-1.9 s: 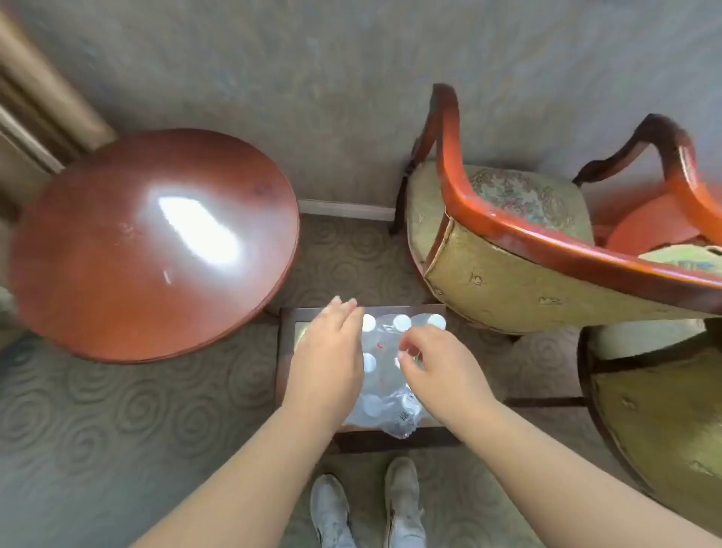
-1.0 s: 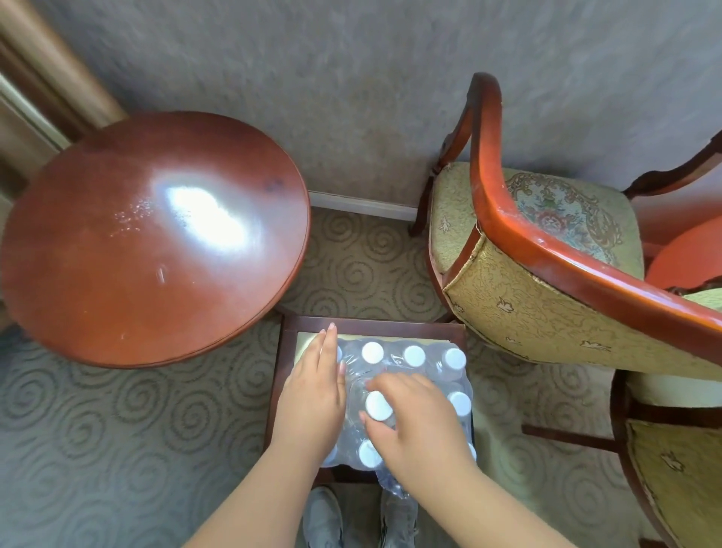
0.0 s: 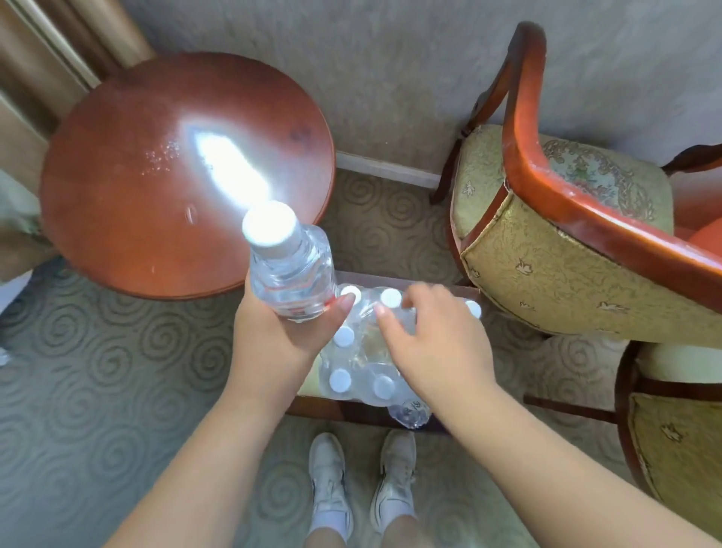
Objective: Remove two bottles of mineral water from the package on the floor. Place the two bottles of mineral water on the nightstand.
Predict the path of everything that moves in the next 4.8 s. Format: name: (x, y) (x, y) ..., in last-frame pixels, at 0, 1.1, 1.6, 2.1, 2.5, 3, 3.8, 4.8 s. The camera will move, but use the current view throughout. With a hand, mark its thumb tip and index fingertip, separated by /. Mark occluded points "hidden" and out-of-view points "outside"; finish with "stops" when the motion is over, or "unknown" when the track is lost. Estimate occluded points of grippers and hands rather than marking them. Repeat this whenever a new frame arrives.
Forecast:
clear water bottle with red label: (290, 269) (298, 252) (300, 267) outside hidden hidden hidden hidden
clear water bottle with red label: hidden (502, 309) (516, 309) (378, 391) hidden hidden hidden hidden
left hand: (350, 295)/(322, 283) (350, 284)/(309, 254) (350, 291)/(304, 256) (52, 476)/outside unknown
right hand: (373, 304)/(394, 308) (521, 289)/(526, 268) (526, 277)/(527, 269) (316, 299)/(333, 277) unknown

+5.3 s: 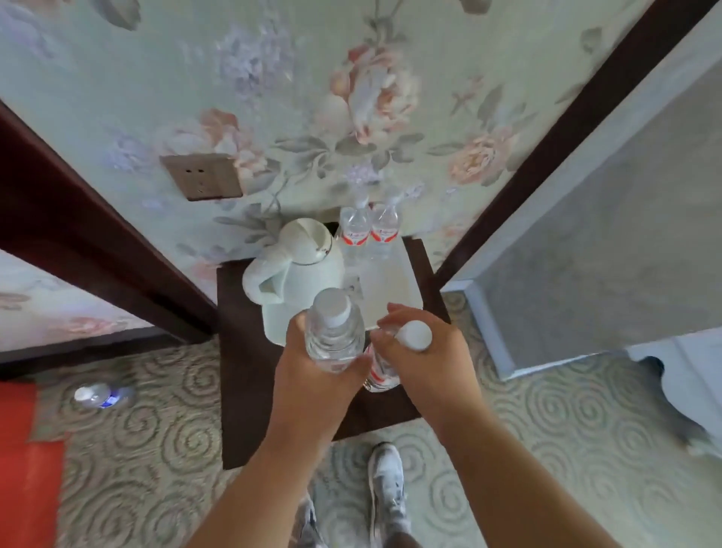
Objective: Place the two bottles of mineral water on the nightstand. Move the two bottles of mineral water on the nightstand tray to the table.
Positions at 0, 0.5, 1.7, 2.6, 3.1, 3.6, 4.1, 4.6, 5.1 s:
clear water bottle with red label: (335, 337) (347, 359) (354, 365) (354, 365) (354, 365) (354, 365) (354, 365) hidden hidden
clear water bottle with red label: (355, 228) (355, 228) hidden (323, 240) (227, 397) (260, 387) (256, 392) (234, 400) (234, 400)
clear water bottle with red label: (385, 225) (385, 225) (380, 226) (369, 213) (249, 392) (273, 388) (267, 389) (282, 385) (282, 385)
left hand: (375, 356)/(334, 313) (373, 370)/(353, 339) (374, 184)/(364, 177) (330, 156)/(317, 165) (197, 373)/(201, 376) (236, 390)/(231, 374) (229, 414)/(221, 340) (368, 361)/(359, 327) (369, 340)/(366, 346)
right hand: (374, 334)/(378, 322) (365, 347)/(368, 341) (388, 191)/(388, 173) (357, 137)/(366, 144) (218, 361)/(231, 358) (240, 396)/(258, 379) (235, 405)/(254, 368) (375, 349)/(385, 319) (399, 325)/(399, 332)

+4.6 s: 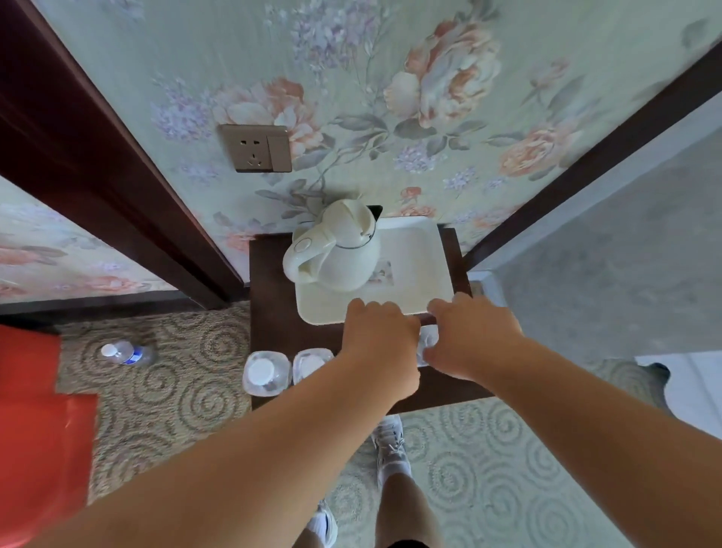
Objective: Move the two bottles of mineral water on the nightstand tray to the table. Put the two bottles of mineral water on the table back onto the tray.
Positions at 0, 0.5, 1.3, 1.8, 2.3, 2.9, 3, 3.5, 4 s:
clear water bottle with red label: (429, 343) (424, 341) (422, 224) (425, 221) (429, 212) stops
left hand: (415, 354)/(404, 319) (412, 333)/(406, 338) (409, 195)/(409, 192) (415, 191)/(414, 180) (412, 197)/(412, 185) (430, 177)/(398, 187) (423, 171)/(393, 188) (427, 178)/(405, 179) (418, 191)/(403, 181)
right hand: (422, 344)/(430, 314) (442, 321)/(442, 328) (432, 189)/(435, 188) (427, 181)/(436, 184) (444, 186)/(439, 179) (449, 183)/(449, 178) (450, 183)/(447, 178) (449, 178)/(450, 172) (449, 183)/(443, 173)

